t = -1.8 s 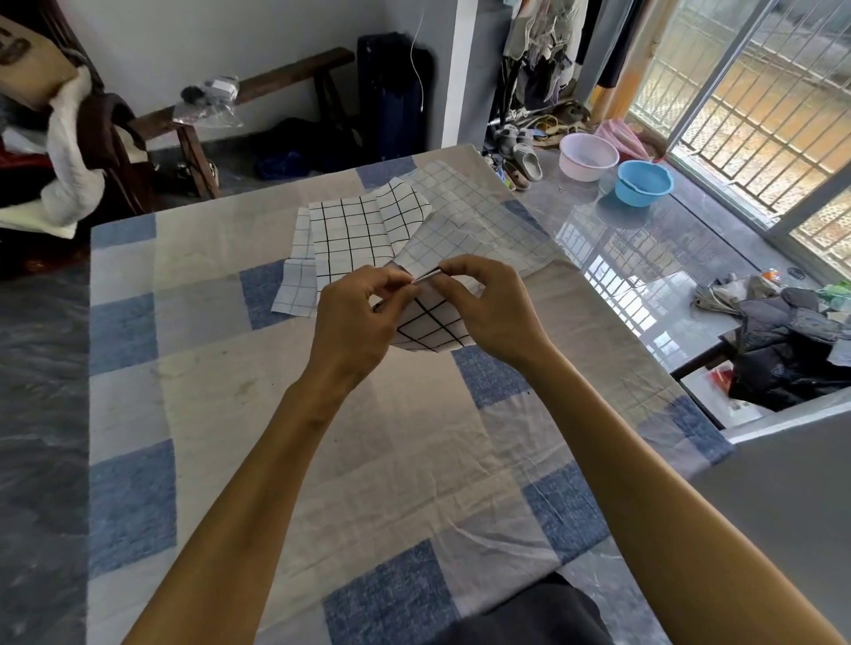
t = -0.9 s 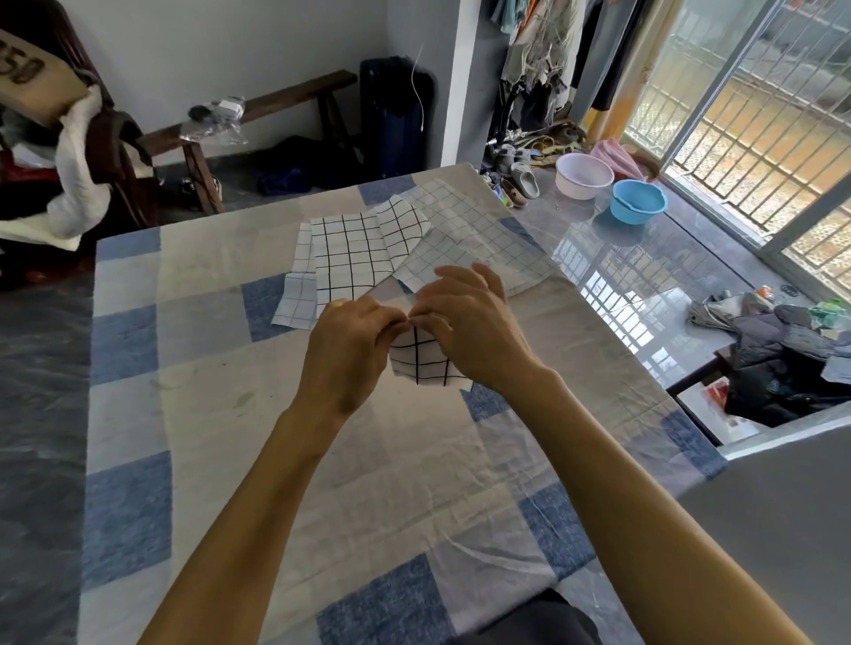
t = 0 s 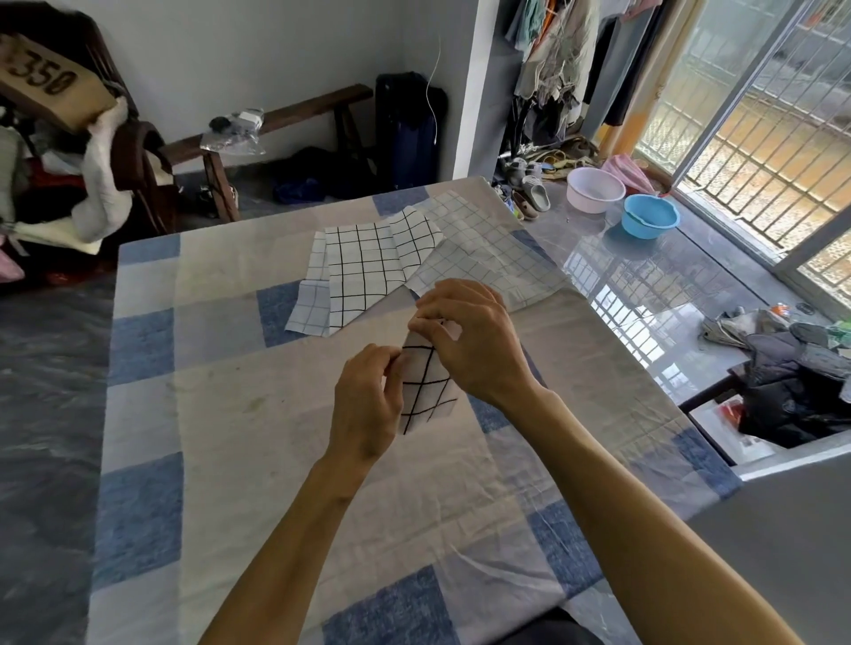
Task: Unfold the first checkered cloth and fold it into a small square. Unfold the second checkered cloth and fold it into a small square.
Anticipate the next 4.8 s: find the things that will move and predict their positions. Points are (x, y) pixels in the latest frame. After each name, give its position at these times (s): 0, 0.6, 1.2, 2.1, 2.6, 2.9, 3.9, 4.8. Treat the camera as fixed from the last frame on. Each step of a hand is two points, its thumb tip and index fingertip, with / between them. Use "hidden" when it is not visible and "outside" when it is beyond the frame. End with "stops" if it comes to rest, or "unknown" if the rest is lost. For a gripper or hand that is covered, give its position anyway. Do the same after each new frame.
white black-grid checkered cloth: (425, 382) (415, 367) (430, 370) (429, 353) (354, 382) (302, 323) (295, 387) (295, 387)
white black-grid checkered cloth: (481, 253) (481, 253) (481, 253) (481, 253) (481, 253) (481, 253) (481, 253) (501, 256)
left hand: (407, 356)/(404, 358) (379, 388)/(376, 393) (412, 350)/(404, 335) (397, 361)/(386, 345) (342, 343)/(335, 347) (284, 312)/(273, 313) (466, 328)/(453, 306) (479, 284)/(487, 289)
right hand: (414, 315)/(415, 317) (429, 317)/(430, 317) (432, 335)/(432, 333) (430, 309)/(433, 309) (417, 342)/(413, 339) (400, 337)/(399, 337) (488, 319)/(486, 305) (489, 303)/(498, 274)

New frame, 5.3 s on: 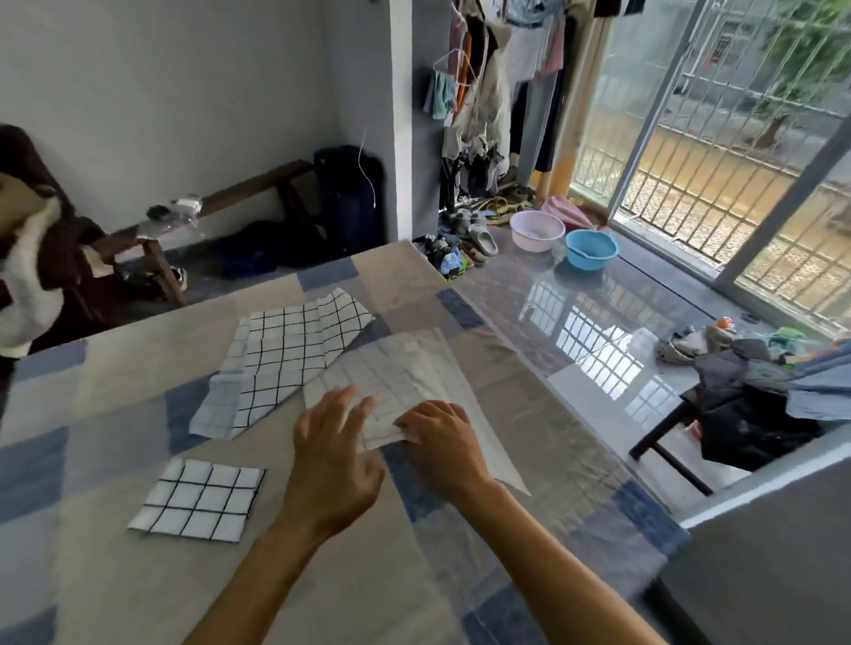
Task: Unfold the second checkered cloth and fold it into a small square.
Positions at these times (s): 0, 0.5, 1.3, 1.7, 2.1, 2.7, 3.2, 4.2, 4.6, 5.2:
white black-grid checkered cloth: (406, 386) (380, 502) (462, 628) (440, 628) (427, 605) (404, 557) stops
left hand: (378, 456)/(372, 398) (329, 596)/(328, 582) outside outside (270, 634)/(268, 634) (278, 556)/(280, 571) (290, 558)/(273, 555) outside/(436, 637) (440, 632)/(430, 631) (444, 642)/(436, 625)
right hand: (392, 433)/(386, 420) (465, 561)/(448, 536) (606, 644)/(602, 640) (582, 586)/(572, 575) (540, 519)/(540, 527) (465, 457)/(472, 473) (468, 460)/(480, 460) (505, 586)/(501, 571) (506, 604)/(500, 585) (519, 595)/(516, 586)

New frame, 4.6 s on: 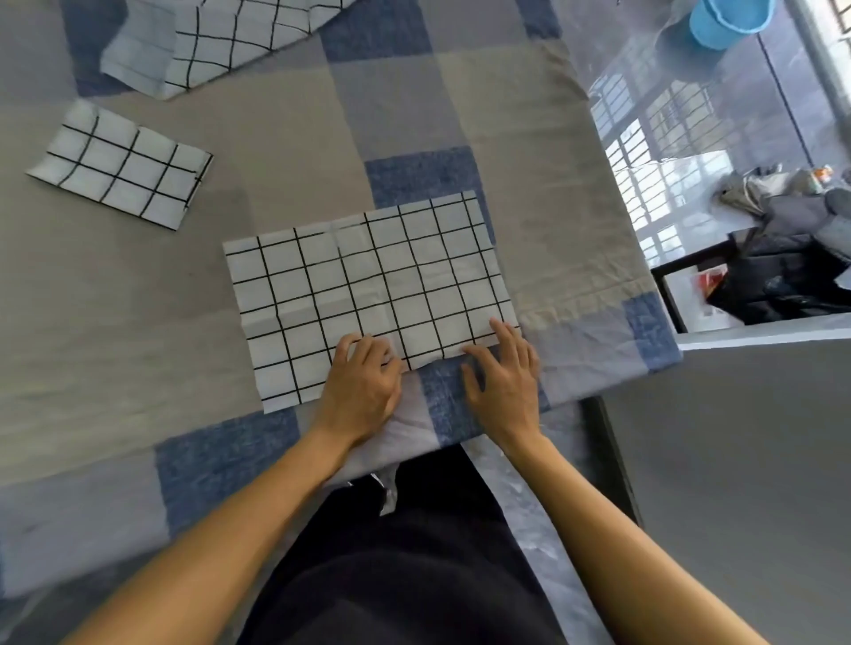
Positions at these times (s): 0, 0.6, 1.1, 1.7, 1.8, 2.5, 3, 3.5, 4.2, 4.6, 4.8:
left hand: (394, 371)/(384, 367) (395, 380)/(392, 364) (366, 385)/(344, 344) (316, 343)/(286, 308) (308, 347)/(270, 312) (324, 323)/(281, 285) (342, 376)/(311, 335) (331, 391)/(294, 343) (356, 421)/(320, 364) (356, 428)/(329, 378) (327, 437)/(292, 387)
right hand: (469, 365)/(468, 349) (485, 362)/(485, 354) (422, 357)/(434, 310) (353, 326)/(349, 289) (352, 327)/(349, 289) (412, 282)/(423, 244) (345, 371)/(349, 328) (436, 349)/(450, 304) (443, 379)/(466, 332) (387, 409)/(405, 361) (469, 392)/(482, 353)

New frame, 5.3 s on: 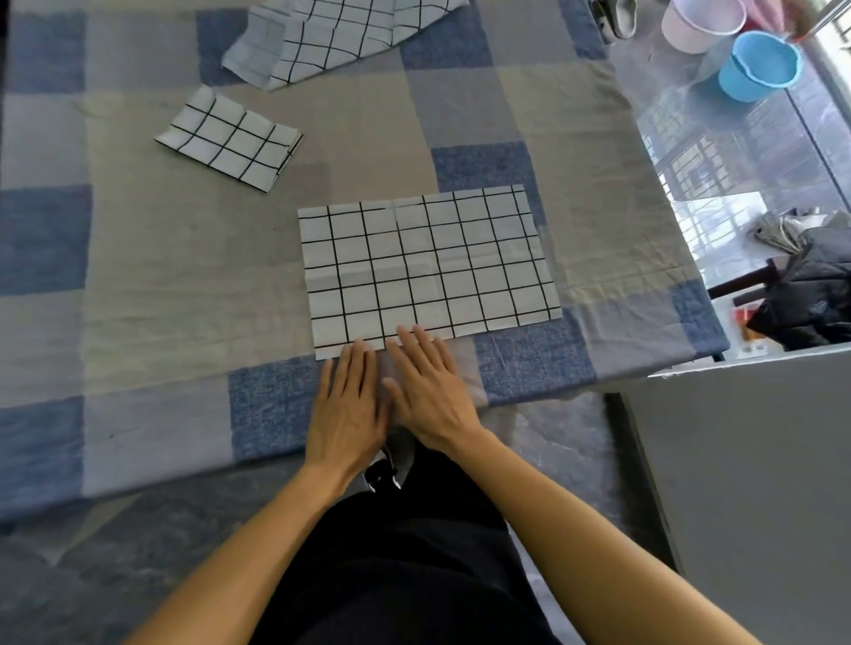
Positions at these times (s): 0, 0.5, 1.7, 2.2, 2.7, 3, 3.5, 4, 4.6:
white black-grid checkered cloth: (427, 269) (427, 269) (427, 269) (427, 269) (440, 281) (444, 273) (424, 293) (401, 312) (395, 304)
left hand: (391, 387)/(366, 350) (382, 396)/(354, 357) (441, 354)/(436, 338) (438, 339)/(438, 338) (481, 341)/(479, 341) (441, 329)/(445, 314) (393, 271)/(391, 254) (337, 271)/(339, 259) (430, 303)/(442, 265)
right hand: (386, 375)/(392, 336) (396, 376)/(400, 343) (506, 366)/(508, 349) (485, 356)/(478, 345) (494, 326)/(505, 339) (538, 297)/(542, 288) (487, 294)/(484, 273) (388, 413)/(393, 381) (433, 352)/(450, 317)

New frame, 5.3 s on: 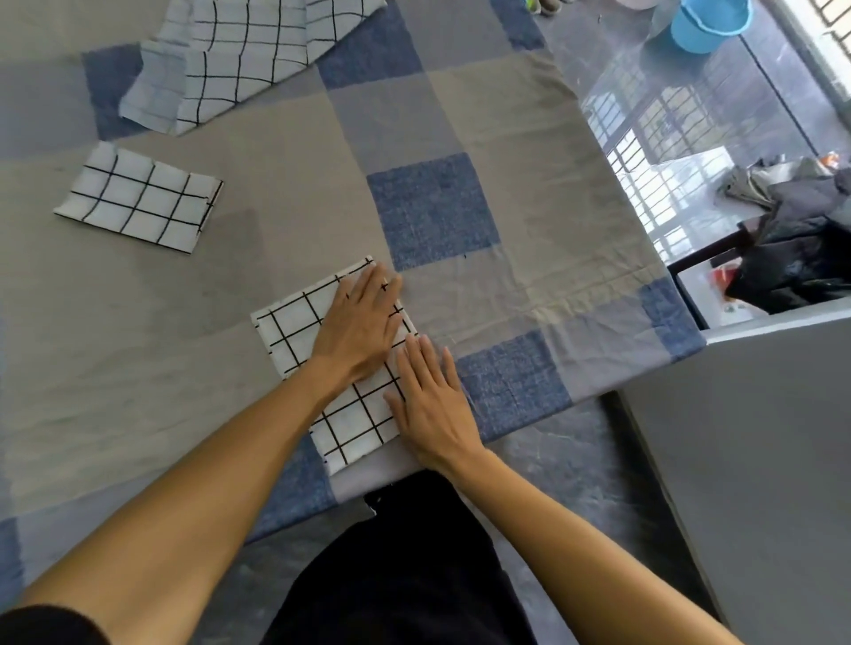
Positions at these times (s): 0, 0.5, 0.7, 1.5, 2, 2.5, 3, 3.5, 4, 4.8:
white black-grid checkered cloth: (346, 366) (346, 366) (346, 366) (355, 356) (346, 243) (409, 164) (457, 98) (400, 33) (388, 45) outside
left hand: (397, 310)/(393, 271) (385, 288)/(376, 251) (368, 302)/(366, 274) (393, 332)/(380, 305) (382, 233)/(351, 172) (373, 135)/(370, 137) (380, 115)/(381, 127) (365, 10)/(361, 8) outside outside
right hand: (387, 387)/(403, 345) (393, 392)/(412, 354) (410, 353)/(412, 323) (388, 308)/(418, 338) (355, 193)/(353, 227) (398, 87)/(383, 17) outside outside outside outside

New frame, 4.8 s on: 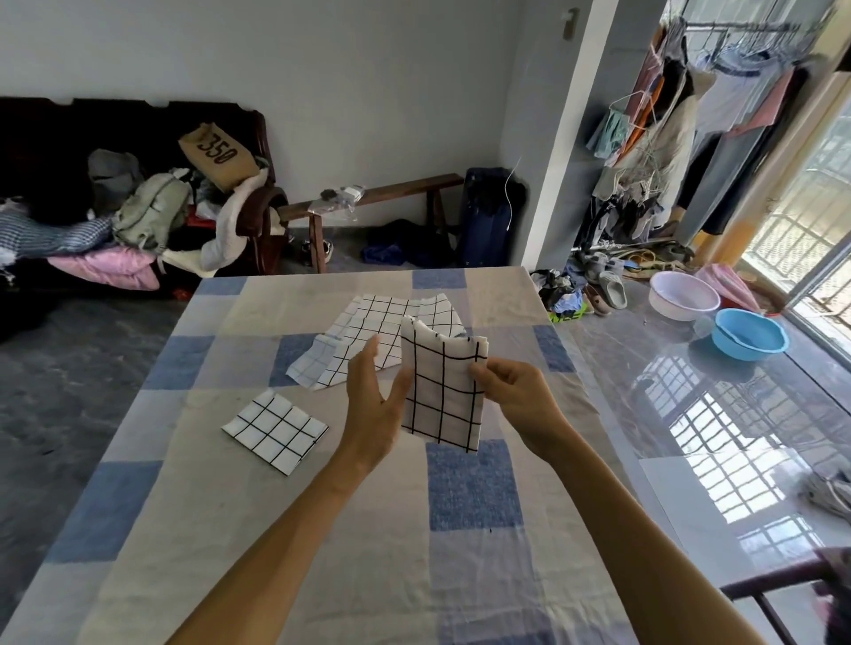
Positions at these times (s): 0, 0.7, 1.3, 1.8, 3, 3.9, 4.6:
white black-grid checkered cloth: (443, 386) (439, 387) (456, 383) (428, 393) (438, 390) (433, 378) (415, 299)
left hand: (412, 363)/(385, 336) (410, 359)/(411, 360) (426, 382)/(423, 386) (391, 369)/(386, 365) (424, 343)/(422, 334) (412, 334)/(407, 322) (404, 235)/(402, 232)
right hand: (470, 365)/(460, 379) (480, 345)/(465, 356) (465, 364)/(505, 305) (459, 366)/(457, 382) (441, 334)/(434, 331) (449, 314)/(441, 316) (428, 241)/(433, 207)

